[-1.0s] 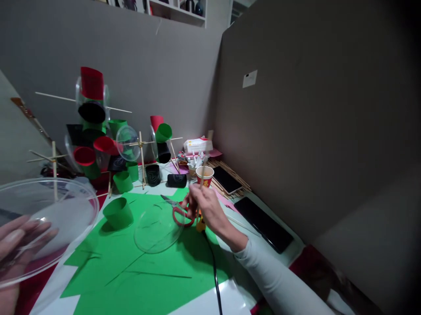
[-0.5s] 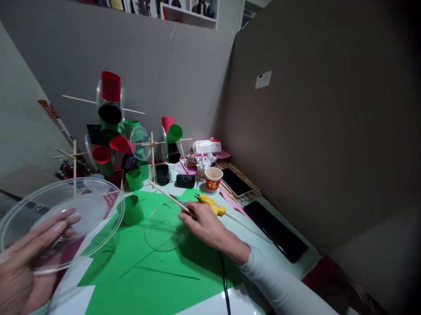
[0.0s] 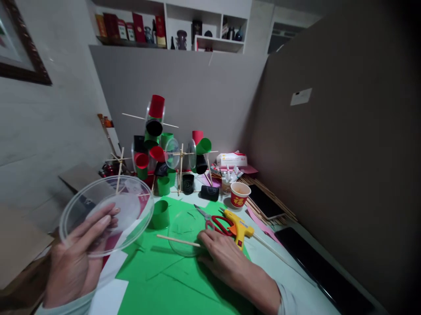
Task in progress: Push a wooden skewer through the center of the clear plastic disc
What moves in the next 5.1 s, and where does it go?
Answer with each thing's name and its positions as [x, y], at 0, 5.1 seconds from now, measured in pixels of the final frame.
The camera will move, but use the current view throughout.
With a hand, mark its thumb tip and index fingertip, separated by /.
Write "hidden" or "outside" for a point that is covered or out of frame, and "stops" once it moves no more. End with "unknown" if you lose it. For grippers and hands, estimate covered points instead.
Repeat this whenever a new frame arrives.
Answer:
wooden skewer: [197, 244] [247, 256]
right hand: [202, 259]/[202, 251] [219, 250]/[218, 252]

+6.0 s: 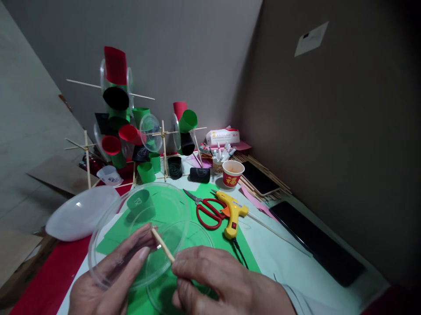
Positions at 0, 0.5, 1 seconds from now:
wooden skewer: [185, 276] [200, 266] [192, 268]
right hand: [180, 286]/[175, 295] [187, 278]/[184, 277] [188, 274]/[186, 281]

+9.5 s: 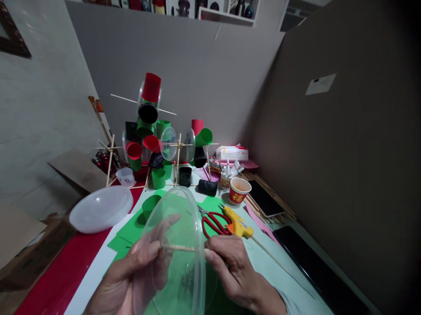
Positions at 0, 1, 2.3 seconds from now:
large clear plastic disc: [170, 254] [176, 255] [181, 222]
wooden skewer: [210, 252] [220, 255] [214, 245]
left hand: [161, 248]/[165, 217] [179, 239]/[174, 219] [191, 225]/[175, 210]
right hand: [207, 250]/[221, 268] [208, 255]/[196, 260] [205, 247]/[199, 252]

